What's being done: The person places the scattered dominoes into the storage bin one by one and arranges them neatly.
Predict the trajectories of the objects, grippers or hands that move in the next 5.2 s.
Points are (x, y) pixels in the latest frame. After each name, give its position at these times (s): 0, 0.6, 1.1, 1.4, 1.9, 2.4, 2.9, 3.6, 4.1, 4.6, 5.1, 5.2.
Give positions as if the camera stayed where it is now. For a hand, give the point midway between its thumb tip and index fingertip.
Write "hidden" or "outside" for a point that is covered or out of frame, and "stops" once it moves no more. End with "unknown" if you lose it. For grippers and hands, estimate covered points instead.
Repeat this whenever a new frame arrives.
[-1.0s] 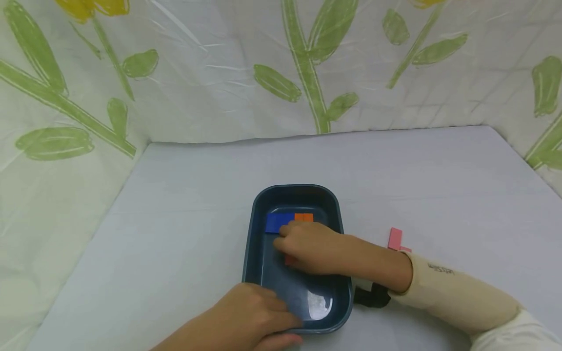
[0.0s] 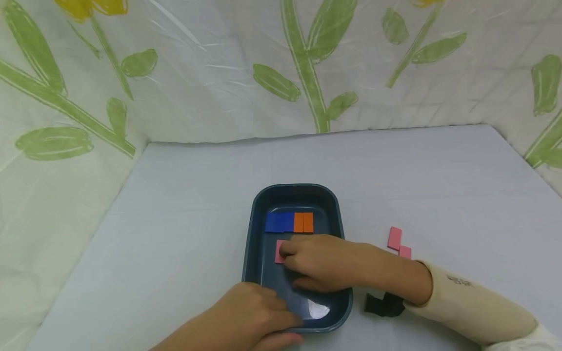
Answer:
pink domino: (281, 252) (269, 246) stops
pink domino: (394, 238) (394, 238) (394, 238) (394, 238) (394, 238) (394, 238) (391, 236) (354, 234) (325, 244) (304, 252) (294, 258) (292, 258)
right hand: (287, 279) (279, 277) (282, 272) (308, 259) (374, 239) (390, 247) (387, 244) (354, 245) (321, 250) (301, 256) (287, 259) (285, 259)

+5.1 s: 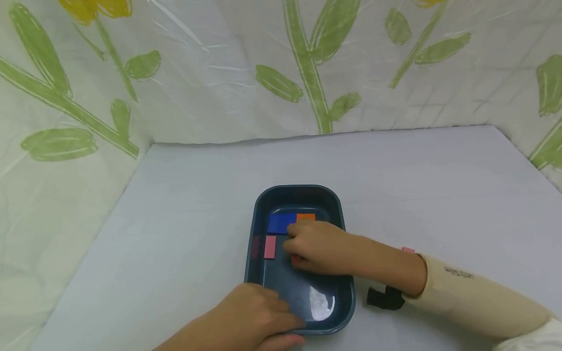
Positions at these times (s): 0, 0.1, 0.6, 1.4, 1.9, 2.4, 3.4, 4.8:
pink domino: (296, 259) (294, 259) (289, 255) (281, 248) stops
pink domino: (408, 251) (408, 251) (408, 251) (408, 251) (408, 251) (406, 253) (403, 257) (309, 253)
right hand: (290, 260) (287, 260) (288, 271) (291, 285) (296, 279) (352, 259) (397, 261) (302, 256)

